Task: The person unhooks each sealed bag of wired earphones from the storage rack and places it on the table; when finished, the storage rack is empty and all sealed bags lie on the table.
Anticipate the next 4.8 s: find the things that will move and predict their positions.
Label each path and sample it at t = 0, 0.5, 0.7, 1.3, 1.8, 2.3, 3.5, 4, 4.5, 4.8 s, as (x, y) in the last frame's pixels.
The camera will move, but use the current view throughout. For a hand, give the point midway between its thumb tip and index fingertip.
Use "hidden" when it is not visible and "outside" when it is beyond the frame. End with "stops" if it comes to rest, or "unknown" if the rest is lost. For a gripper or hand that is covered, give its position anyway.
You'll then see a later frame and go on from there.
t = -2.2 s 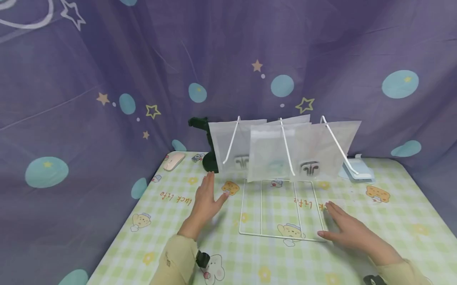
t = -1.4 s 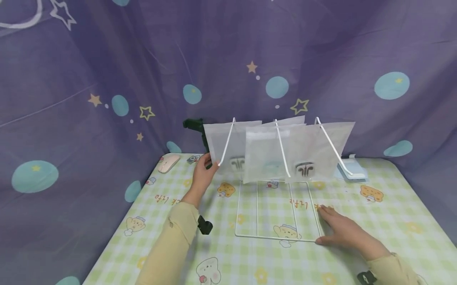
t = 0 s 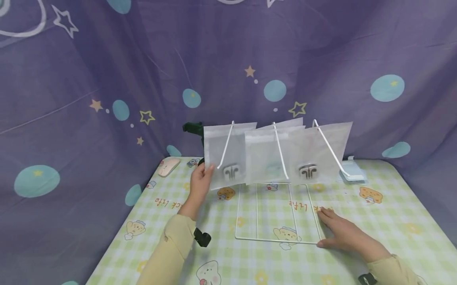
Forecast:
sealed bag of white earphones: (226, 155) (223, 166) (221, 170) (217, 189) (213, 200) (176, 189) (210, 213) (202, 210) stops
left hand: (208, 165) (201, 174) (199, 178) (190, 196) (182, 205) (156, 199) (185, 214) (180, 208) (216, 185) (236, 174)

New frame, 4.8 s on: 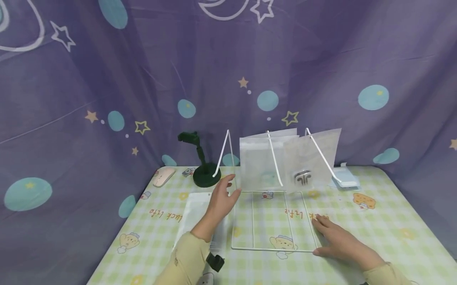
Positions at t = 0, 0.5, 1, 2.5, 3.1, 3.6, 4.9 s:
sealed bag of teal earphones: (261, 165) (261, 165) (262, 164) (261, 172) (265, 189) (268, 204) (268, 217)
left hand: (232, 182) (241, 179) (245, 181) (239, 187) (236, 199) (234, 213) (231, 228)

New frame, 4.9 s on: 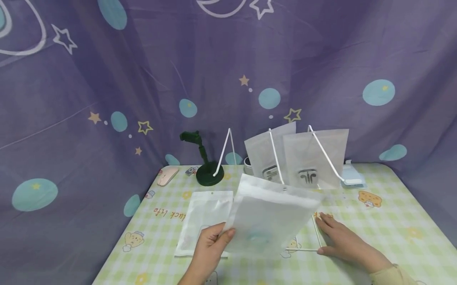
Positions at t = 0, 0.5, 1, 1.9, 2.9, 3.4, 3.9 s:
sealed bag of teal earphones: (268, 217) (246, 213) (178, 204) (147, 218) (152, 228) stops
left hand: (232, 227) (212, 226) (159, 224) (124, 226) (129, 227) (130, 226) unknown

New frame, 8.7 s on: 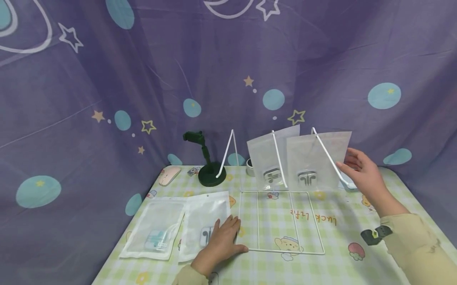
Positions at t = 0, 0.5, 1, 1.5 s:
sealed bag of white earphones: (316, 162) (319, 165) (326, 175) (337, 192)
right hand: (338, 156) (331, 165) (338, 174) (349, 188)

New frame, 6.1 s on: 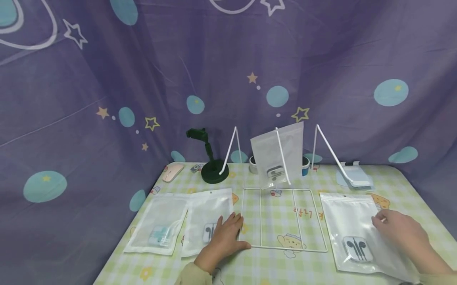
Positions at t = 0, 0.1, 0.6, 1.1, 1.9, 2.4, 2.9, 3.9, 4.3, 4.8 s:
sealed bag of white earphones: (278, 155) (278, 155) (278, 155) (278, 155) (278, 155) (277, 158) (284, 160) (288, 178) (289, 186) (293, 197)
right hand: (365, 217) (357, 211) (312, 173) (299, 155) (293, 148) (291, 153) (293, 167) (300, 183) (302, 190) (308, 200)

